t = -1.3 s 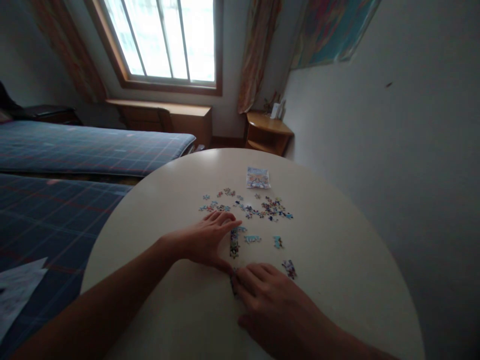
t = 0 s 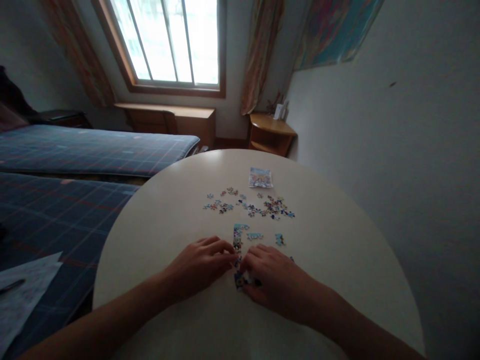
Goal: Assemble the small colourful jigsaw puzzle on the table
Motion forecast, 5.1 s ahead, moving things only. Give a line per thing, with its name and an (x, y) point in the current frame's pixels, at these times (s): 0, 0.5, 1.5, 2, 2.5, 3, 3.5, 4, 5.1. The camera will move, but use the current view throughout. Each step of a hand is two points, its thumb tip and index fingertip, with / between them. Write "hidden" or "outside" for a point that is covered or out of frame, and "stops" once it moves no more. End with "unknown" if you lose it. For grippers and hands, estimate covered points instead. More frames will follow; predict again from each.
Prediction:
dark blue L-shaped puzzle section: (241, 281) (242, 279) (239, 277) (254, 279) (251, 292) (248, 290) stops
left hand: (231, 263)/(238, 259) (230, 268)/(235, 267) (231, 267)/(239, 266) (240, 294)/(253, 285) (238, 293)/(251, 287) (228, 209)/(230, 203) (227, 209)/(229, 205) (229, 209)/(233, 203) (246, 220)/(241, 210)
right hand: (246, 284)/(244, 276) (247, 280)/(244, 274) (245, 284)/(245, 283) (282, 261)/(279, 263) (282, 220)/(277, 209) (283, 215)/(276, 210) (283, 216)/(275, 211) (282, 215)/(275, 211) (247, 229)/(244, 218)

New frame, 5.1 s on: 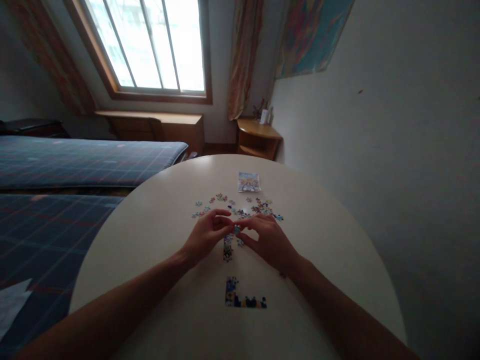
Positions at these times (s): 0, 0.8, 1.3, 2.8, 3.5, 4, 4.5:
left hand: (235, 226)/(230, 216) (228, 231)/(232, 226) (230, 240)/(238, 236) stops
right hand: (237, 235)/(234, 224) (257, 225)/(252, 217) (249, 242)/(246, 232) (246, 235)/(246, 232) (245, 236)/(245, 233) (245, 235)/(242, 237) (251, 237)/(244, 229)

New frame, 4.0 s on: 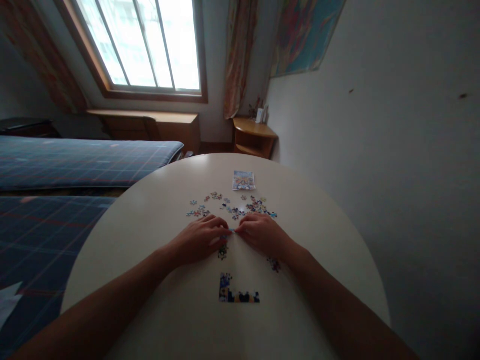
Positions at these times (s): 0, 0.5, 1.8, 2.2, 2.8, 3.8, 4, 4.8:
light blue puzzle strip: (234, 231) (240, 231) stops
left hand: (225, 240)/(234, 235) (226, 240)/(234, 233) (228, 248)/(243, 237) (228, 249)/(242, 239) (229, 248)/(244, 238) (219, 238)/(225, 236) (221, 241)/(226, 238) (221, 264)/(235, 230)
right hand: (239, 232)/(236, 234) (246, 234)/(238, 226) (263, 243)/(260, 236) (255, 241)/(254, 232) (254, 242)/(250, 233) (258, 243)/(252, 244) (258, 241)/(253, 242) (276, 270)/(273, 255)

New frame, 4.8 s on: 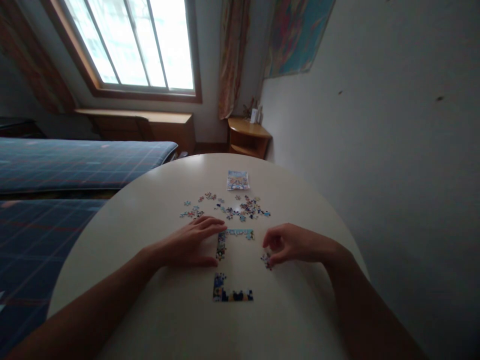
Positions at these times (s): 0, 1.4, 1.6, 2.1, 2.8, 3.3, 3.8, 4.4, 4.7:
small purple puzzle section: (267, 259) hidden (261, 267) stops
left hand: (215, 263)/(229, 229) (217, 250)/(228, 232) (220, 247)/(227, 232) (201, 220)/(202, 209) (192, 211)/(199, 212) (210, 221)/(213, 215) (219, 252)/(227, 238) (218, 244)/(226, 233) (217, 239)/(223, 232)
right hand: (270, 267)/(267, 252) (242, 308)/(237, 294) (250, 261)/(249, 256) (257, 219)/(254, 213) (246, 221)/(240, 217) (236, 218)/(235, 215) (232, 219)/(231, 217) (228, 223)/(227, 219) (227, 219)/(224, 220)

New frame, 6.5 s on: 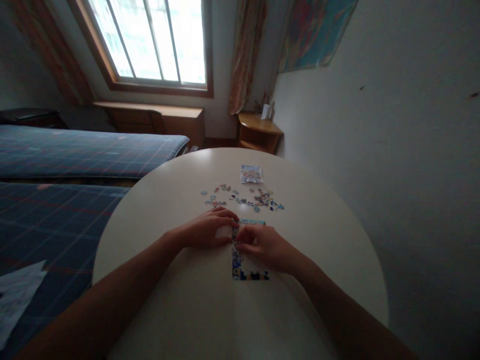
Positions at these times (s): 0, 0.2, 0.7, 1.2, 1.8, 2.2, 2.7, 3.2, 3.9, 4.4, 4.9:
bluish single puzzle piece: (235, 245) (235, 245) (235, 250) (235, 256) stops
multicoloured single puzzle piece: hidden hidden hidden hidden hidden hidden hidden hidden hidden (217, 208) (256, 223)
left hand: (232, 241)/(241, 230) (232, 241)/(240, 231) (230, 242)/(240, 231) (232, 242)/(240, 230) (203, 200)/(205, 198) (205, 201)/(205, 202) (214, 205)/(216, 202) (217, 203)/(219, 199) (223, 206)/(224, 204) (229, 208)/(230, 209) (253, 220)/(252, 220)
right hand: (239, 247)/(238, 246) (240, 247)/(238, 247) (239, 251)/(237, 250) (237, 263)/(236, 255) (265, 213)/(265, 213) (271, 210)/(270, 209) (270, 212)/(270, 209) (270, 212)/(269, 209) (268, 212)/(267, 209) (267, 212)/(266, 209) (261, 226)/(261, 227)

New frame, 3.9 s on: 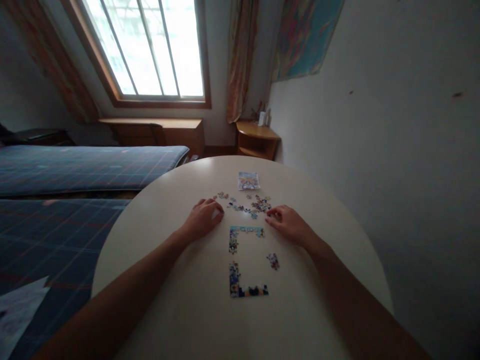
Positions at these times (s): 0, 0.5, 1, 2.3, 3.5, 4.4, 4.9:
multicoloured single puzzle piece: hidden (216, 216) (255, 231) (266, 248) stops
small single puzzle piece: hidden hidden hidden (246, 210) (242, 208) (264, 242) (264, 244)
left hand: (221, 214)/(222, 212) (227, 216)/(228, 217) (250, 227)/(250, 228) (237, 229)/(239, 212) (236, 224)/(239, 213) (253, 277)/(271, 257) (254, 281)/(270, 260)
right hand: (267, 219)/(266, 215) (265, 219)/(264, 216) (258, 233)/(259, 235) (272, 217)/(267, 216) (244, 211)/(241, 206) (263, 240)/(261, 239) (264, 242)/(263, 240)

